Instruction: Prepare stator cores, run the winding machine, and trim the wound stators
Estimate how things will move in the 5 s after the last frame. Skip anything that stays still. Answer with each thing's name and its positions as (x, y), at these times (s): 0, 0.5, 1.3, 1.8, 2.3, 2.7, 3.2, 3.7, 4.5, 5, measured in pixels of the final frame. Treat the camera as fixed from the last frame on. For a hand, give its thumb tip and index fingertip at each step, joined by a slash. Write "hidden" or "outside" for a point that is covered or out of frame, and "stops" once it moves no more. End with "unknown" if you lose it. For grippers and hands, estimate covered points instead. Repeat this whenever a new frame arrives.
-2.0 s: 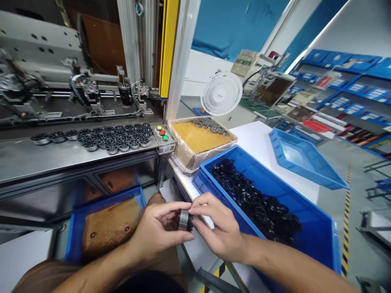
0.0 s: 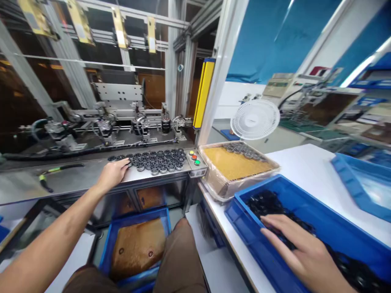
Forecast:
silver stator core: hidden hidden (237, 155) (191, 216) (218, 261) (227, 268) (226, 269) (224, 275) (204, 251) (223, 266)
black plastic end cap: hidden hidden hidden hidden (234, 270) (234, 273) (233, 275) (236, 283) (199, 251) hidden
left hand: (126, 167)/(130, 165) (212, 150)/(211, 144) (242, 157)/(239, 154) (198, 226)/(197, 205) outside/(224, 247) outside/(233, 256) outside/(234, 256) outside/(230, 258) (212, 262)/(216, 235) outside/(233, 254)
right hand: (266, 232)/(261, 221) (280, 251)/(270, 255) (294, 264)/(281, 268) (278, 230)/(281, 232) (240, 284)/(237, 266) (239, 284)/(238, 267) (236, 291)/(237, 265) outside/(234, 274) (267, 221)/(269, 220) (244, 273)/(237, 264)

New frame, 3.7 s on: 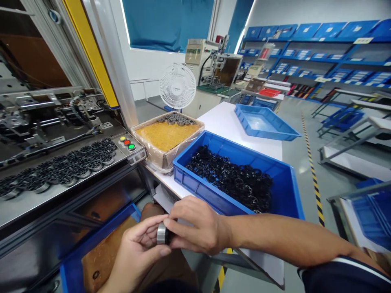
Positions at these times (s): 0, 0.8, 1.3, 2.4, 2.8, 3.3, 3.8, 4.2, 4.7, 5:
silver stator core: (162, 234) (143, 227) (160, 228) (159, 226) (159, 226) (160, 224) (164, 229) (166, 231) (158, 228) (17, 204)
black plastic end cap: (167, 235) (138, 230) hidden hidden hidden hidden hidden hidden hidden hidden
black plastic end cap: hidden hidden (167, 228) (163, 227) (165, 229) (167, 224) (167, 234) (170, 236) (163, 230) hidden
left hand: (172, 248)/(167, 216) (153, 230)/(153, 206) (169, 246)/(167, 212) (171, 244)/(168, 212) (170, 241)/(170, 212) (169, 232)/(174, 208) (167, 240)/(171, 211) (168, 241)/(171, 214) (159, 237)/(167, 212) (24, 204)/(25, 196)
right hand: (169, 249)/(166, 228) (203, 167)/(205, 166) (175, 221)/(164, 221) (175, 233)/(163, 224) (174, 233)/(164, 221) (171, 233)/(162, 216) (171, 234)/(161, 211) (169, 231)/(165, 223) (170, 236)/(163, 212) (178, 215)/(168, 199)

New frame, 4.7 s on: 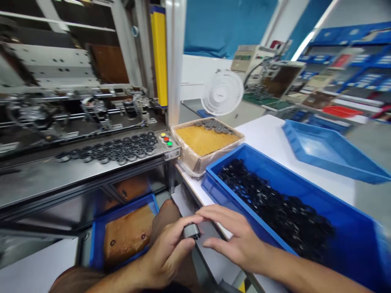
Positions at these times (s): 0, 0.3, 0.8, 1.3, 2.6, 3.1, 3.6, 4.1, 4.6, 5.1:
silver stator core: (191, 231) (90, 170) hidden hidden hidden hidden hidden hidden hidden hidden
silver stator core: hidden hidden hidden hidden (189, 170) (197, 233) (197, 234) (192, 234) (192, 234) (192, 218)
black plastic end cap: hidden hidden hidden hidden hidden (206, 240) (204, 237) (199, 239) (203, 240) (196, 222)
left hand: (190, 241)/(201, 218) (94, 171)/(95, 165) (73, 167)/(77, 161) (194, 136)/(195, 130) (192, 175)/(193, 165) (206, 266)/(204, 224) (208, 263)/(205, 221) (204, 264)/(201, 223) (203, 257)/(200, 220) (195, 228)/(198, 207)
right hand: (203, 245)/(198, 218) (209, 226)/(202, 206) (239, 182)/(237, 178) (252, 210)/(247, 215) (247, 185)/(240, 182) (212, 235)/(208, 231) (214, 243)/(205, 229) (212, 249)/(201, 235) (212, 245)/(203, 229) (223, 186)/(223, 173)

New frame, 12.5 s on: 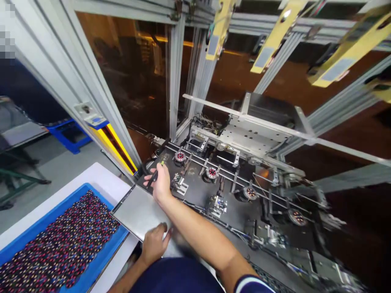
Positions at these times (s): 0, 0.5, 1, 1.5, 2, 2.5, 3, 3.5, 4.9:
green and black cutting pliers: (159, 169) (164, 166) (167, 165) (152, 181) (199, 190) (200, 187) (206, 217) (247, 218) (304, 252)
right hand: (158, 163)/(157, 164) (165, 159)/(165, 161) (166, 160)/(165, 161) (151, 178)/(150, 176) (201, 184)/(199, 182) (202, 180)/(198, 180) (210, 217)/(201, 209) (251, 215)/(245, 213) (313, 256)/(301, 247)

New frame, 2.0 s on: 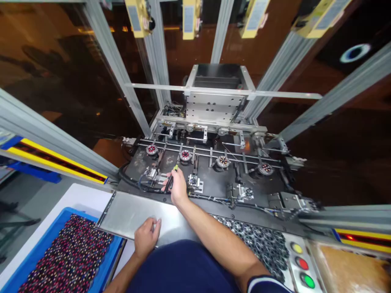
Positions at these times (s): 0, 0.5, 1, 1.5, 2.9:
green and black cutting pliers: (173, 174) (175, 171) (169, 196) (219, 183) (269, 195)
right hand: (172, 169)/(172, 167) (175, 164)/(172, 166) (171, 194)/(167, 191) (221, 180)/(218, 179) (276, 195)/(268, 191)

